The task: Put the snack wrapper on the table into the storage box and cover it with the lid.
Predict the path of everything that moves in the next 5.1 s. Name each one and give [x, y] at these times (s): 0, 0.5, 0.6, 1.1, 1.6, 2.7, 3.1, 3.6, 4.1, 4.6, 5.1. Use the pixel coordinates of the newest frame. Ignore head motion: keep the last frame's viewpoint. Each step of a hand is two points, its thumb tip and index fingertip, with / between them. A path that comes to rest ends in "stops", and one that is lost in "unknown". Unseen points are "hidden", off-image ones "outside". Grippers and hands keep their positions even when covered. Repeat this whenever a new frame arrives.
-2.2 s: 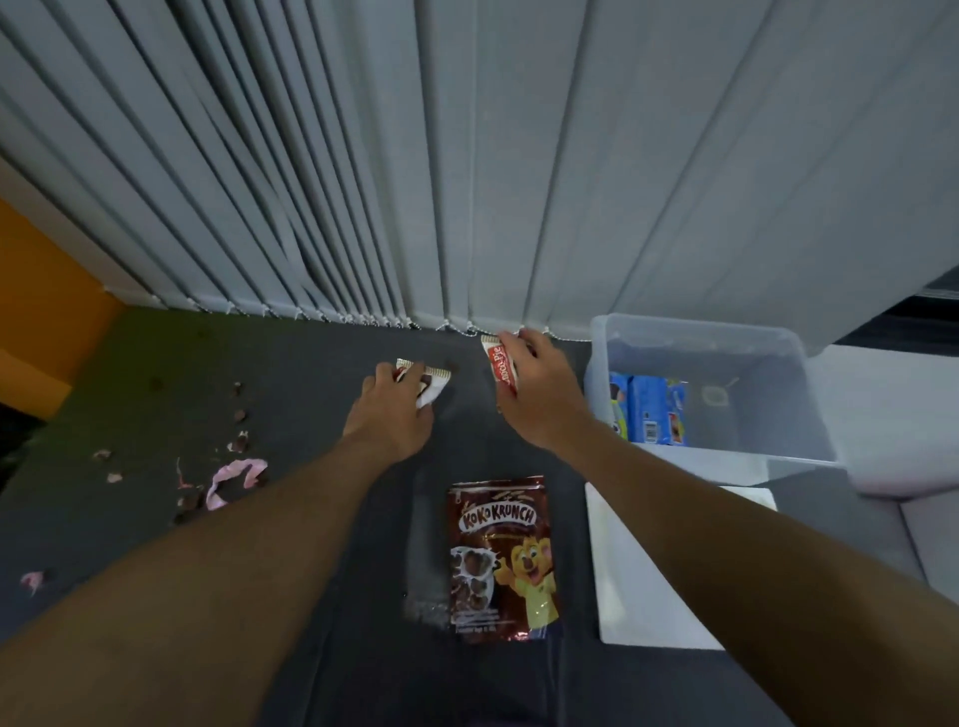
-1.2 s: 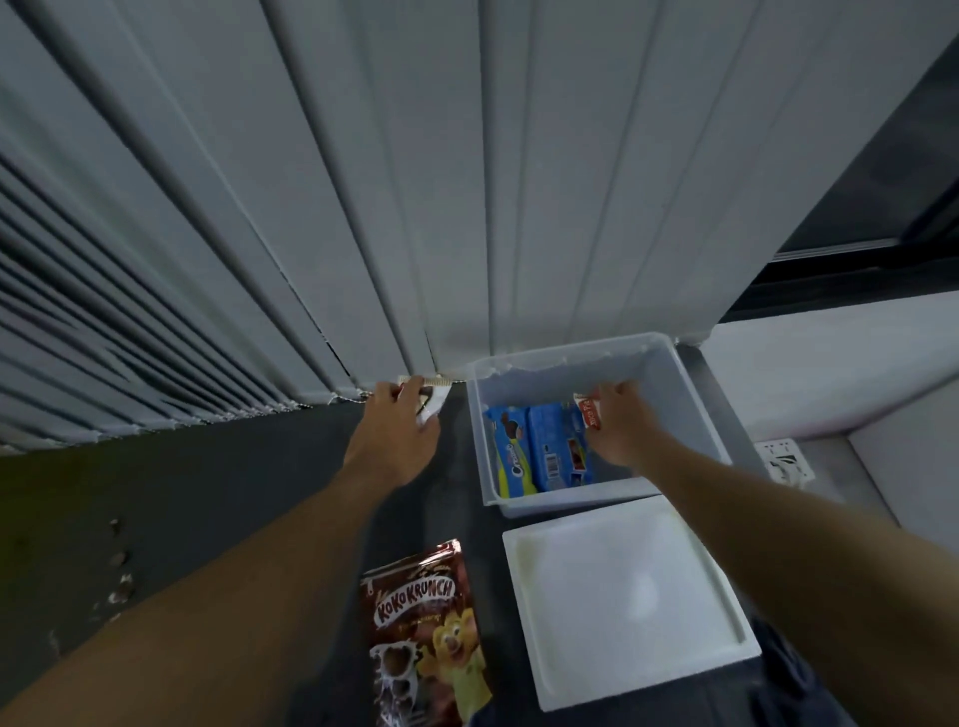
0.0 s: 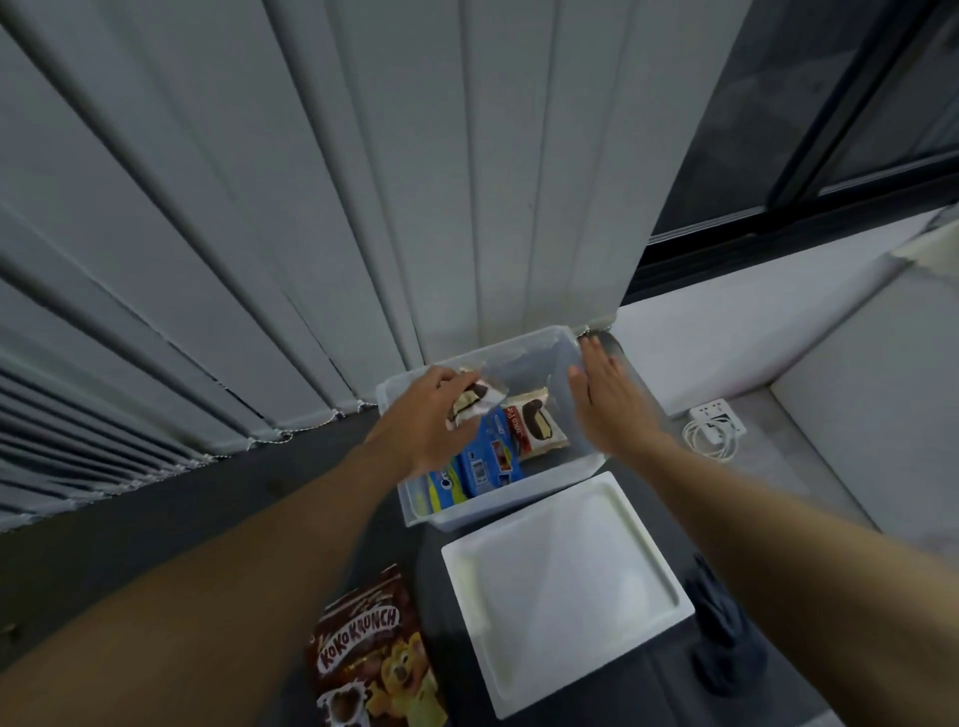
red and white Choco Pie packet: [472, 400] [552, 447] [553, 455] [542, 451] [542, 451] [542, 451] [542, 451] hidden hidden hidden hidden
brown Koko Krunch bag: [375, 663] [375, 663] [375, 663] [375, 663] [375, 663] [370, 677] [360, 680] [383, 575] [466, 445] [474, 428] [469, 453]
left hand: [479, 419]/[480, 371] [551, 469]/[553, 431] [539, 469]/[554, 434] [504, 429]/[506, 387] [408, 433]/[396, 384] [347, 708]/[326, 637] [322, 691]/[311, 629] [309, 590]/[281, 521] [379, 465]/[350, 410] [410, 421]/[386, 376] [411, 418]/[386, 376]
right hand: [574, 365]/[586, 338] [573, 364]/[585, 340] [573, 365]/[585, 340] [564, 375]/[591, 339] [491, 402]/[512, 352] outside/[414, 631] [374, 691]/[397, 656] [431, 532]/[441, 509] [518, 370]/[519, 373] [492, 375]/[493, 381] [449, 459]/[443, 408]

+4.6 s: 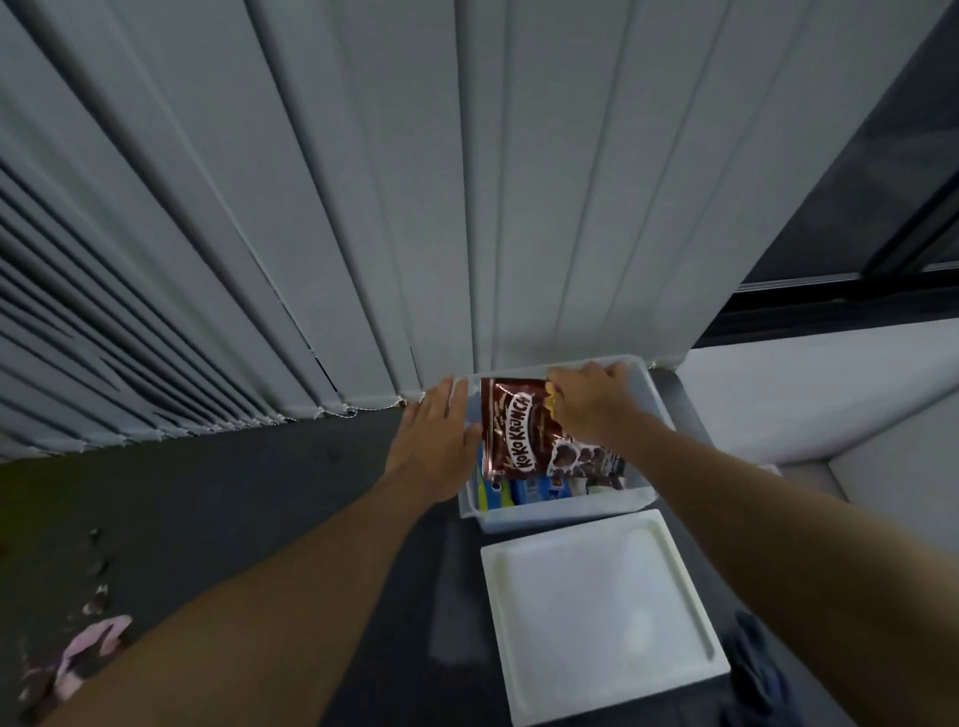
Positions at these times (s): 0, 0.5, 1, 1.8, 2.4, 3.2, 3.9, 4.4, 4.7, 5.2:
brown Koko Krunch bag: [548, 435] [531, 458] [534, 457] [578, 639] [578, 639] [578, 639] [578, 639] hidden hidden hidden
white box lid: [602, 615] [602, 615] [602, 615] [602, 615] [602, 615] [600, 620] [605, 561] [579, 499] [568, 466] [558, 431]
left hand: [478, 418]/[461, 373] [475, 416]/[458, 373] [479, 424]/[459, 378] [485, 508]/[460, 447] [522, 596]/[494, 545] [523, 615]/[510, 553] [510, 541]/[495, 481] [456, 487]/[462, 458] [457, 452]/[451, 404] [462, 425]/[452, 384]
right hand: [560, 390]/[559, 396] [500, 464]/[501, 414] [510, 445]/[518, 404] [600, 506]/[624, 448] [634, 593]/[672, 549] [676, 598]/[706, 570] [731, 515]/[721, 505] [676, 443]/[675, 464] [660, 411]/[665, 427] [653, 382]/[657, 388]

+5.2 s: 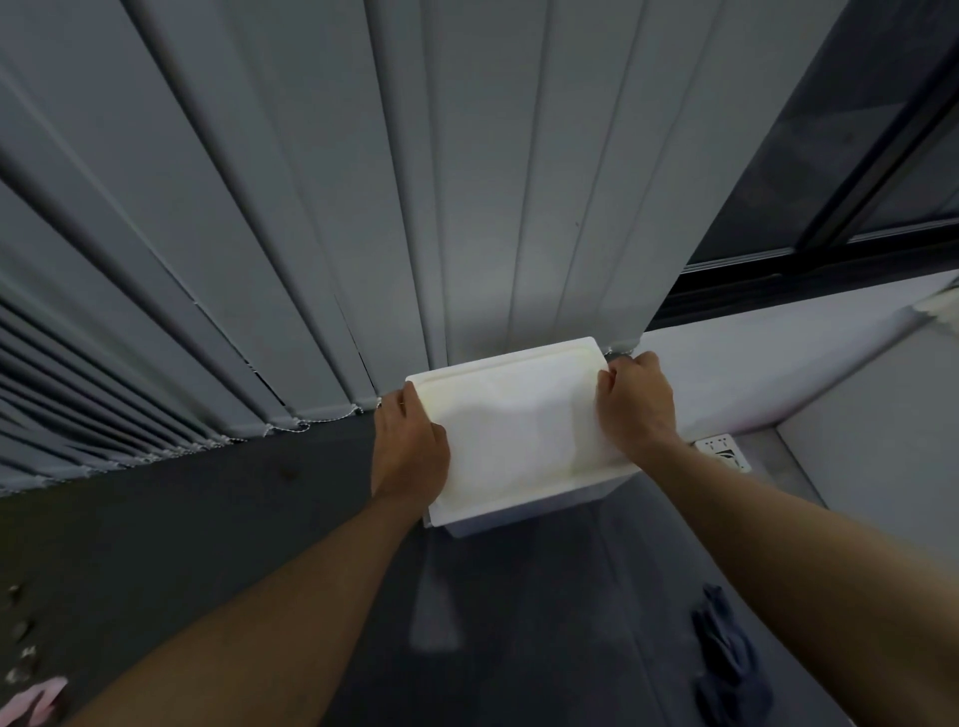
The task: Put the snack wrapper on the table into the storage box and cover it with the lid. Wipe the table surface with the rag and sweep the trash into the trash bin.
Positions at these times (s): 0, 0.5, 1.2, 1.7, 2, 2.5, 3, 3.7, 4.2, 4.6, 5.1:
left hand: [419, 431]/[406, 389] [478, 409]/[438, 366] [493, 411]/[472, 366] [494, 413]/[477, 367] [490, 411]/[475, 368] [488, 417]/[468, 377] [490, 428]/[471, 377] [318, 485]/[304, 427] [101, 674]/[81, 590] outside/[100, 669] [464, 708]/[449, 610]
right hand: [610, 370]/[614, 376] [547, 382]/[580, 344] [532, 391]/[564, 352] [522, 402]/[548, 358] [517, 406]/[539, 363] [512, 410]/[536, 365] [514, 414]/[537, 364] [399, 446]/[420, 385] [216, 590]/[248, 500] [229, 713]/[274, 594] [553, 681]/[584, 598]

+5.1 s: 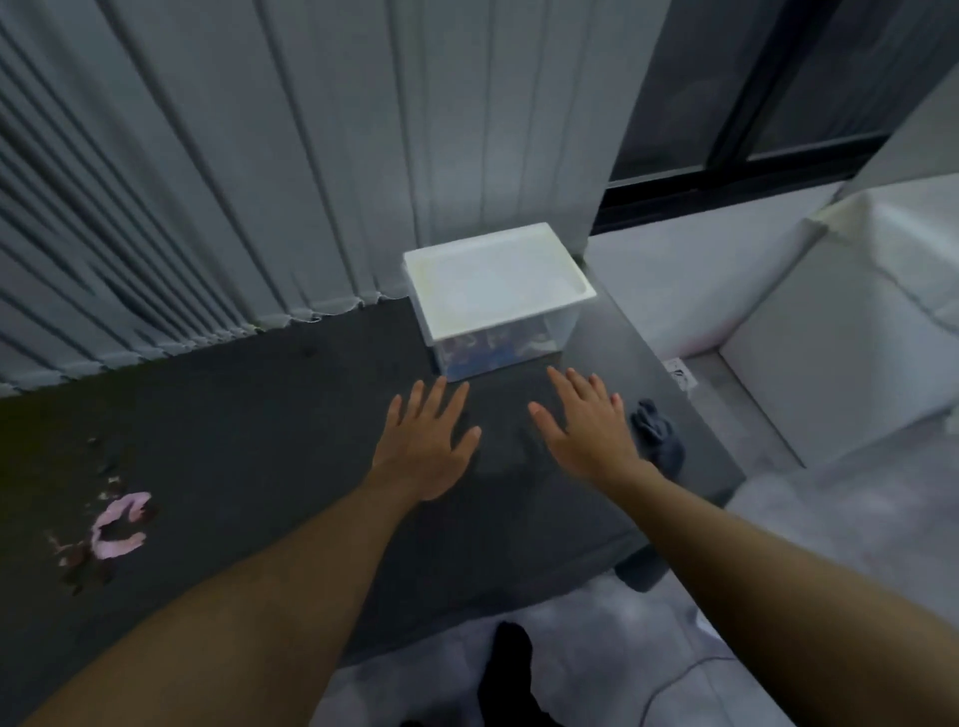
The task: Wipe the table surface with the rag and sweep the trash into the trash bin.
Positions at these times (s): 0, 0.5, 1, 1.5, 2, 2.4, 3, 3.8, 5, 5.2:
dark blue rag: [658, 438] [658, 438] [627, 421] [500, 425] [280, 465] [283, 481] [284, 495] stops
left hand: [476, 425]/[461, 378] [554, 450]/[538, 410] [543, 454]/[530, 411] [422, 441]/[407, 399] [240, 504]/[223, 464] [231, 540]/[224, 495] [175, 527]/[150, 486] outside outside outside
right hand: [534, 404]/[553, 366] [633, 436]/[653, 412] [620, 429]/[631, 422] [469, 412]/[495, 411] [271, 460]/[289, 448] [305, 466]/[312, 439] [219, 459]/[228, 417] outside outside outside

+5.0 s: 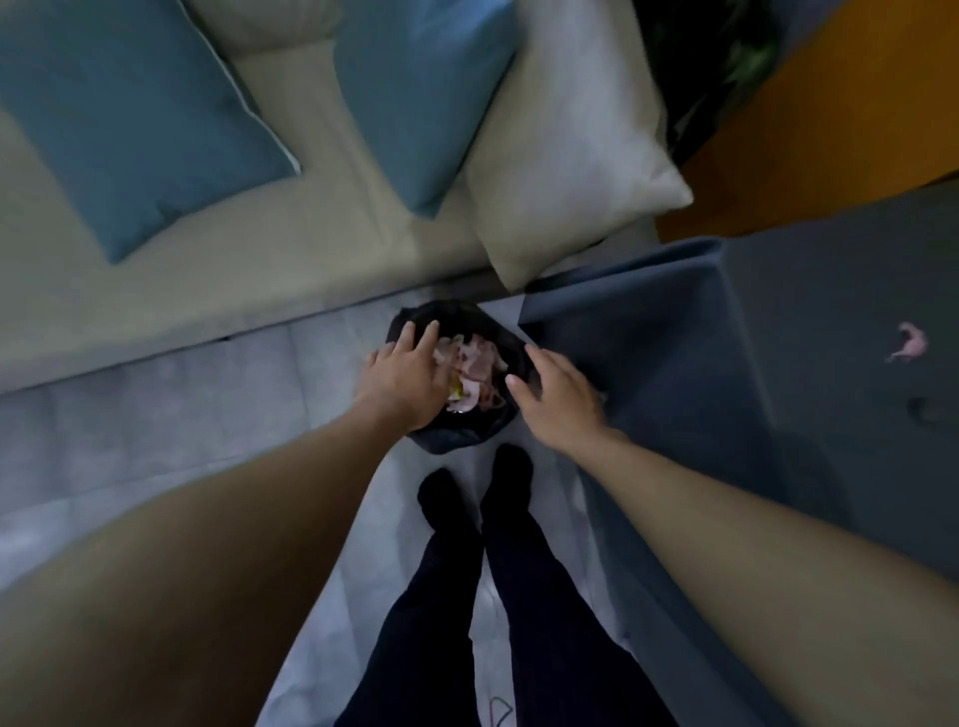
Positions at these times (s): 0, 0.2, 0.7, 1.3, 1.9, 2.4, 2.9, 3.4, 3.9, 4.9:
trash bin with black liner: [458, 376] [458, 376] [455, 377] [438, 386] [417, 353] [451, 344] [513, 438] [554, 560] [602, 585] [621, 584]
left hand: [448, 355]/[432, 316] [444, 369]/[431, 337] [422, 388]/[410, 354] [381, 404]/[368, 366] [294, 394]/[284, 309] [271, 416]/[276, 332] [351, 546]/[386, 450] outside/[506, 589] outside/[608, 602] outside/[727, 593]
right hand: [510, 374]/[532, 342] [502, 377]/[520, 353] [499, 378]/[511, 364] [486, 385]/[489, 354] [480, 340]/[494, 276] [593, 389]/[591, 300] [693, 593]/[700, 510] outside/[839, 670] outside outside

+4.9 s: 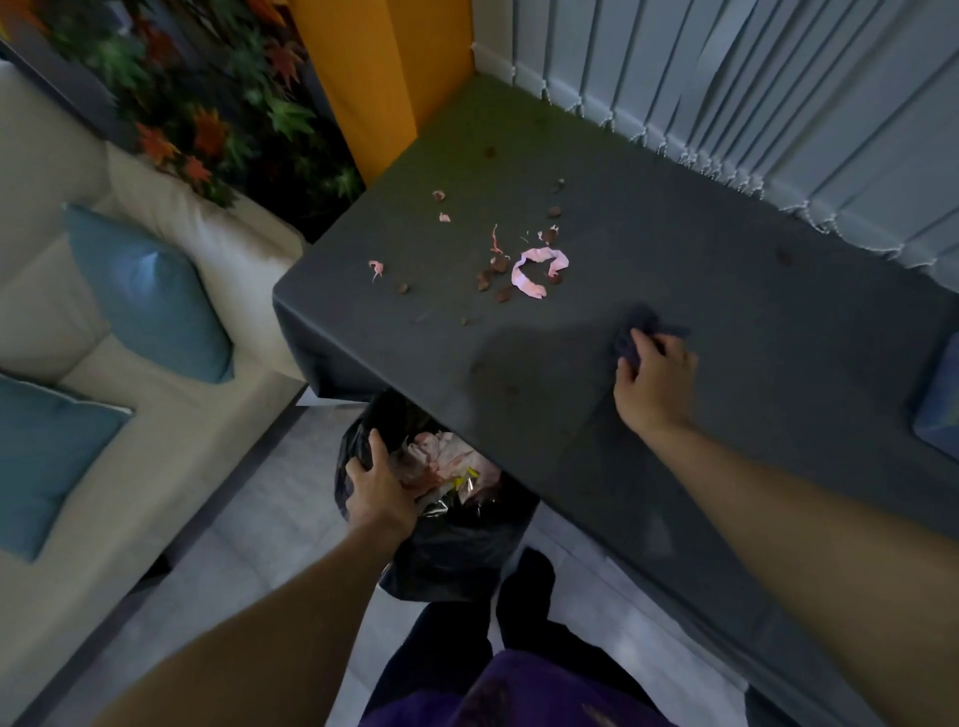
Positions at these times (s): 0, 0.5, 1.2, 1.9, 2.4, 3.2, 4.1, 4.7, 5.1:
dark blue rag: [646, 342] [571, 337] [536, 300] [493, 324] [458, 341] [467, 318] [427, 321] [383, 271] [389, 298]
trash bin with black liner: [437, 487] [430, 470] [410, 443] [405, 439] [400, 440] [379, 428] [355, 404] [351, 403] [358, 409]
curled pink paper strip: [538, 271] [538, 271] [488, 307] [458, 337] [427, 365] hidden hidden hidden hidden
small pink paper scrap: [376, 268] [376, 268] [376, 268] [376, 268] [376, 268] [376, 268] [376, 268] [365, 322] [373, 358]
brown cereal crumbs: [494, 274] [494, 274] [478, 279] [448, 299] [417, 310] [413, 313] [398, 341] [400, 343] [400, 353]
left hand: [441, 487]/[371, 426] [435, 459]/[368, 404] [370, 431]/[347, 378] [363, 431]/[342, 375] [361, 429]/[333, 375] [336, 423]/[307, 372] [311, 402]/[287, 349] [311, 402]/[288, 348] [317, 407]/[292, 357]
right hand: [625, 364]/[636, 337] [570, 355]/[563, 334] [545, 304]/[534, 283] [494, 341]/[483, 320] [460, 363]/[445, 336] [465, 324]/[455, 305] [417, 306]/[409, 304] [380, 282]/[363, 269] [389, 306]/[371, 303]

